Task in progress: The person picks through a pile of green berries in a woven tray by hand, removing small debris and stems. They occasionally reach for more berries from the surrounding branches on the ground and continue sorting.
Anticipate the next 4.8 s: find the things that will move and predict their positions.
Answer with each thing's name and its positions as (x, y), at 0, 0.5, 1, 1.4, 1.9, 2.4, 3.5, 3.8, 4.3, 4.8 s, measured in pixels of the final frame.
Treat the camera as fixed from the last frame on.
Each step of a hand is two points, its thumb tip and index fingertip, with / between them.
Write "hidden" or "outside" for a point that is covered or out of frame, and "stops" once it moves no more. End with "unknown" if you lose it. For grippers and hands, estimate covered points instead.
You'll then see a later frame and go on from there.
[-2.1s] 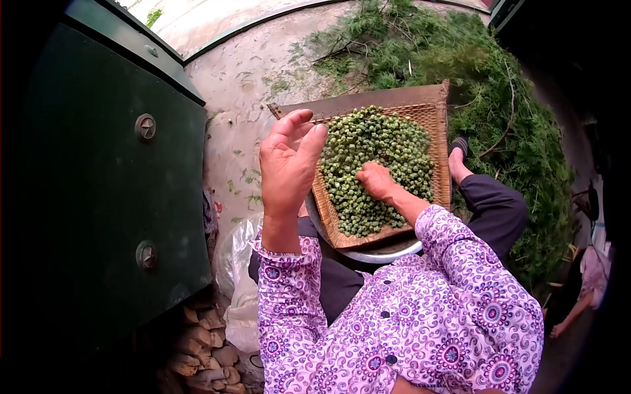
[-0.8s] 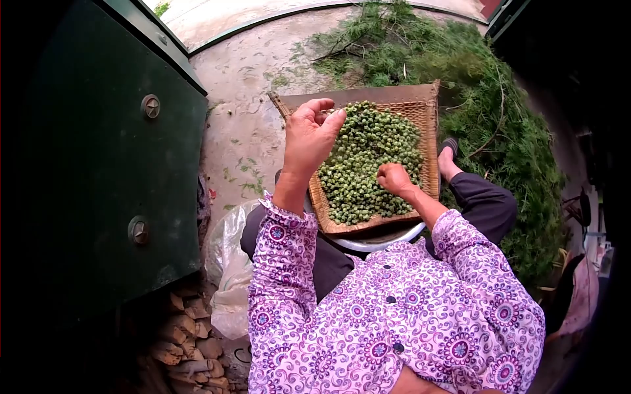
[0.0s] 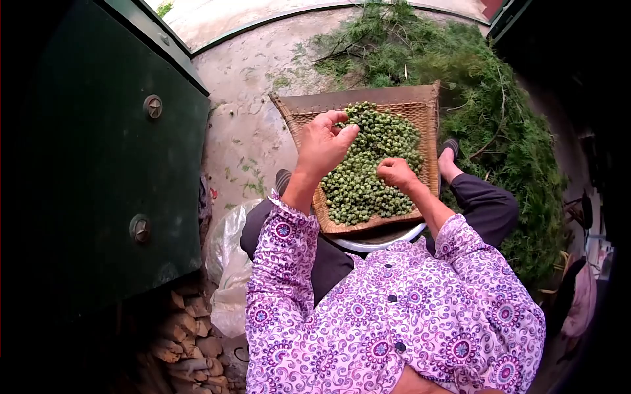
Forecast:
left hand: (355, 129)/(346, 121) (398, 170)/(399, 158) (380, 147)/(367, 126) (356, 123)/(346, 109) (355, 128)/(345, 115) (356, 129)/(346, 117) (380, 158)/(372, 141) (396, 165)/(397, 159) (358, 126)/(352, 116) (346, 127)/(340, 120)
right hand: (379, 171)/(378, 174) (399, 155)/(399, 155) (440, 219)/(439, 215) (411, 179)/(413, 181) (415, 171)/(417, 179) (406, 172)/(410, 174) (398, 160)/(398, 160) (403, 159)/(402, 158) (404, 205)/(396, 195) (341, 205)/(342, 201)

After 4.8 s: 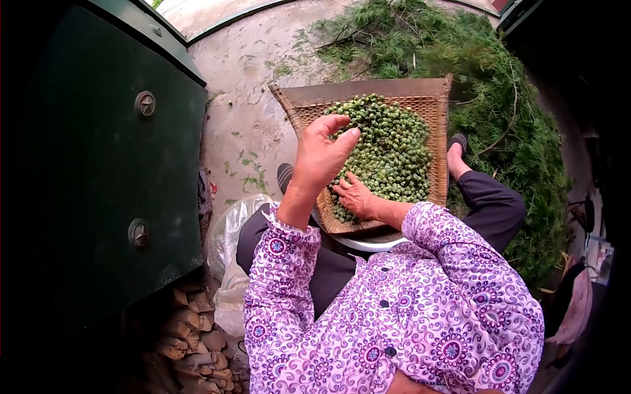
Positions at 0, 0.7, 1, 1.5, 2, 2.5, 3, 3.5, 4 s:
left hand: (356, 132)/(349, 122) (363, 134)/(355, 123) (364, 135)/(356, 122) (357, 137)/(348, 123) (372, 145)/(364, 133) (365, 144)/(357, 131) (363, 145)/(354, 132) (403, 164)/(404, 163) (396, 163)/(396, 152)
right hand: (346, 204)/(347, 200) (416, 149)/(413, 147) (369, 180)/(371, 174) (369, 173)/(371, 172) (449, 201)/(448, 200) (400, 157)/(400, 155) (395, 148)/(395, 146) (406, 165)/(404, 165) (447, 172)/(446, 174)

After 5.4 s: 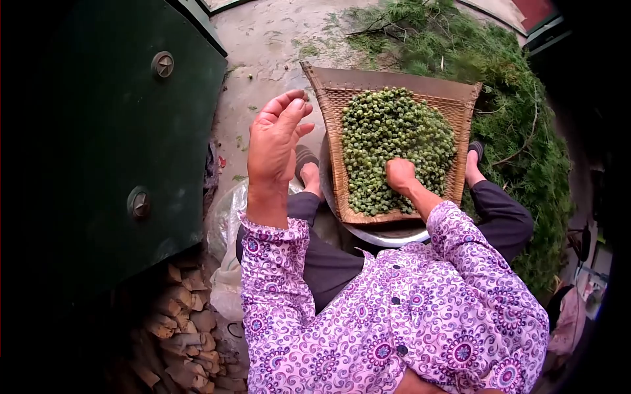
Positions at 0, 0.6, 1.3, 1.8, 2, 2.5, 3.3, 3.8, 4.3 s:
pile of green berries: (392, 148) (392, 148) (392, 148) (392, 148) (392, 148) (392, 148) (392, 148) (403, 146) (407, 144)
left hand: (297, 101)/(301, 92) (322, 92)/(325, 84) (388, 88)/(386, 81) (462, 115)/(454, 112) (469, 127)/(465, 125) (467, 128)/(461, 124) (348, 91)/(354, 87) (353, 93)/(356, 84) (358, 93)/(362, 85)
right hand: (392, 172)/(393, 172) (387, 169)/(388, 168) (378, 180)/(376, 177) (419, 175)/(420, 174) (437, 171)/(433, 172) (457, 193)/(458, 194) (437, 177)/(449, 162) (419, 162)/(439, 151) (384, 141)/(407, 119)

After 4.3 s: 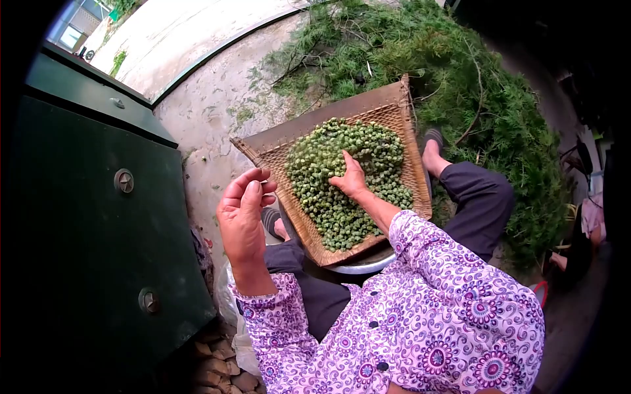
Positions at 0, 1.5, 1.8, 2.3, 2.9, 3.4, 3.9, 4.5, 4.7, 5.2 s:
left hand: (251, 184)/(256, 170) (273, 173)/(275, 163) (266, 175)/(269, 165) (282, 172)/(284, 162) (376, 198)/(369, 184) (364, 200)/(362, 194) (371, 217)/(363, 203) (370, 230)/(364, 217) (372, 232)/(367, 219) (367, 227)/(362, 216)
right hand: (330, 180)/(345, 149) (367, 175)/(365, 173) (362, 173)/(361, 173) (365, 170)/(368, 171) (372, 184)/(371, 187) (412, 147)/(411, 147) (417, 144)/(419, 140) (378, 142)/(377, 138) (387, 155)/(388, 154) (379, 158)/(381, 156)

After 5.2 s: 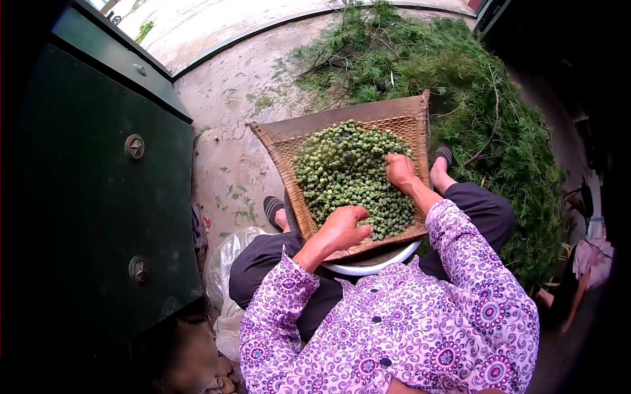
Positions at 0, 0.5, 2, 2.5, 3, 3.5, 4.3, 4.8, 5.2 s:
left hand: (370, 228)/(366, 217) (383, 196)/(373, 180) (366, 204)/(363, 198) (368, 202)/(363, 191) (363, 209)/(363, 197) (367, 215)/(358, 199) (294, 170)/(289, 159) (343, 184)/(343, 177) (330, 171)/(325, 160)
right hand: (389, 166)/(392, 164) (385, 189)/(383, 190) (405, 170)/(406, 168) (376, 199)/(374, 197) (373, 201)/(371, 199) (452, 149)/(454, 149) (333, 154)/(332, 150) (387, 161)/(383, 155) (414, 180)/(420, 171)

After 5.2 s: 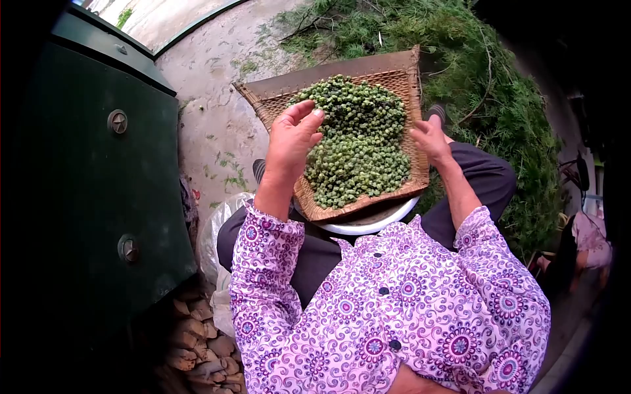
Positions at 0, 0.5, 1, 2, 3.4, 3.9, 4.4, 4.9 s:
left hand: (319, 112)/(314, 103) (284, 113)/(288, 106) unknown
right hand: (410, 130)/(415, 123) (385, 140)/(394, 134) (360, 135)/(373, 125) (368, 148)/(372, 137) (489, 116)/(489, 103) (461, 99)/(462, 94) (466, 98)/(466, 95) (438, 145)/(424, 129)

